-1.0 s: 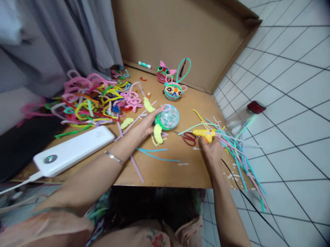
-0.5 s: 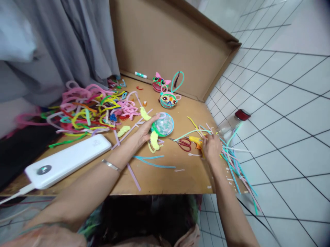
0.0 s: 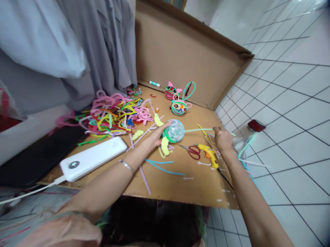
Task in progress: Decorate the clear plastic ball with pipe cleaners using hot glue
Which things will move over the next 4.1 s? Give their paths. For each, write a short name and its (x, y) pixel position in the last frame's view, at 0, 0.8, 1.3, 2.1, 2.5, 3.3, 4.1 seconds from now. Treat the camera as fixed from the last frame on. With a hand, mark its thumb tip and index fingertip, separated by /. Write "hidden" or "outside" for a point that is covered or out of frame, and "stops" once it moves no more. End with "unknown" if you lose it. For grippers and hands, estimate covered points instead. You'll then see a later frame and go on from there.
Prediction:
left hand: (174, 121)/(174, 122) (180, 136)/(177, 123) (180, 135)/(177, 124) (179, 134)/(176, 124) (178, 138)/(177, 123) stops
right hand: (215, 134)/(213, 132) (186, 130)/(182, 129) (181, 138)/(183, 130) (177, 138)/(183, 127) stops

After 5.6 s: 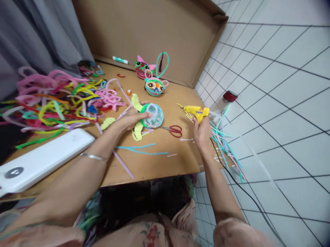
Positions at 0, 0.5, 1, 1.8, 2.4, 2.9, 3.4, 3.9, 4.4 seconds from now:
clear plastic ball with green trim and yellow ears: (153, 116) (152, 116) (153, 117) (156, 120) (160, 117) (156, 114) stops
yellow hot glue gun: (196, 113) (188, 119) (191, 121) stops
yellow pipe cleaner ear piece: (108, 123) (108, 123) (108, 123) (108, 123) (108, 123) (108, 123) (108, 123) (108, 123) (86, 85)
tangled pile of colorful pipe cleaners: (64, 99) (64, 99) (64, 99) (64, 99) (64, 99) (64, 99) (64, 99) (64, 99) (57, 99)
left hand: (155, 117)/(150, 103) (153, 116)/(149, 103) (154, 117)/(149, 102) (158, 123)/(155, 103) (157, 128)/(148, 131) (148, 118)/(150, 113) (156, 117)/(152, 108) (158, 118)/(153, 110) (114, 87)/(114, 89)
right hand: (194, 118)/(198, 116) (193, 119)/(195, 119) (162, 108)/(166, 107) (158, 124)/(160, 103) (160, 117)/(165, 106) (157, 116)/(163, 108) (156, 118)/(163, 108) (158, 118)/(162, 109) (156, 119)/(163, 110)

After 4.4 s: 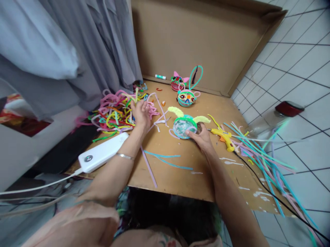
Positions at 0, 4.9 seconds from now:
left hand: (153, 101)/(153, 103) (119, 120)/(122, 121)

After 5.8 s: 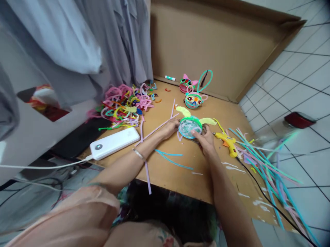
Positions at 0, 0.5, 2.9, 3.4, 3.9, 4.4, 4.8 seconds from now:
small lilac pipe cleaner loop: (179, 137) (179, 137) (179, 137) (178, 135) (172, 117) (177, 124) (177, 124)
left hand: (181, 127)/(188, 122) (192, 130)/(188, 119) (180, 131)/(183, 126) (177, 132)/(176, 134) (169, 112)/(169, 117) (175, 118)/(174, 122) (174, 119)/(174, 122)
right hand: (190, 130)/(198, 124) (188, 131)/(197, 125) (191, 130)/(199, 125) (192, 129)/(199, 125) (191, 129)/(198, 122) (198, 127)/(203, 119) (199, 130)/(202, 126)

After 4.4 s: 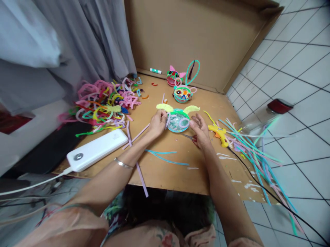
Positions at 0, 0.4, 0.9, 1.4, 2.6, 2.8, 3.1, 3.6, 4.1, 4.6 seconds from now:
red-handled scissors: (192, 138) (192, 138) (193, 139) (208, 145) (208, 145) (208, 145) (195, 141) (193, 136) stops
small lilac pipe cleaner loop: (168, 121) (168, 121) (168, 121) (167, 119) (175, 125) stops
left hand: (165, 115)/(165, 119) (165, 115)/(165, 119) (166, 114)/(166, 118) (164, 114)/(165, 117) (176, 121)/(175, 123) (175, 120)/(175, 122) (173, 119)/(172, 121) stops
right hand: (190, 121)/(194, 113) (192, 124)/(194, 119) (197, 142)/(193, 140) (192, 115)/(187, 122) (194, 127)/(190, 124) (193, 126)/(190, 122) (200, 139)/(200, 135) (192, 138)/(192, 136) (193, 136)/(192, 134) (193, 134)/(192, 133)

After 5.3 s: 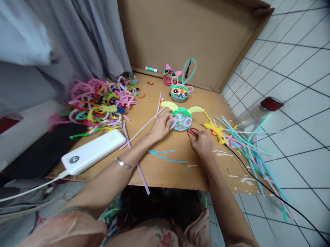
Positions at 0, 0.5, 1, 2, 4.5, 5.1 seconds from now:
small lilac pipe cleaner loop: (173, 122) (173, 124) (173, 122) (173, 123) (167, 124) (183, 125)
left hand: (172, 120)/(170, 122) (173, 120)/(172, 123) (172, 119)/(170, 122) (172, 119)/(170, 121) (169, 116)/(165, 121) (184, 124)/(180, 123)
right hand: (192, 137)/(192, 134) (191, 134)/(188, 129) (192, 132)/(190, 128) (184, 124)/(188, 120) (183, 121)/(190, 117) (193, 125)/(195, 137)

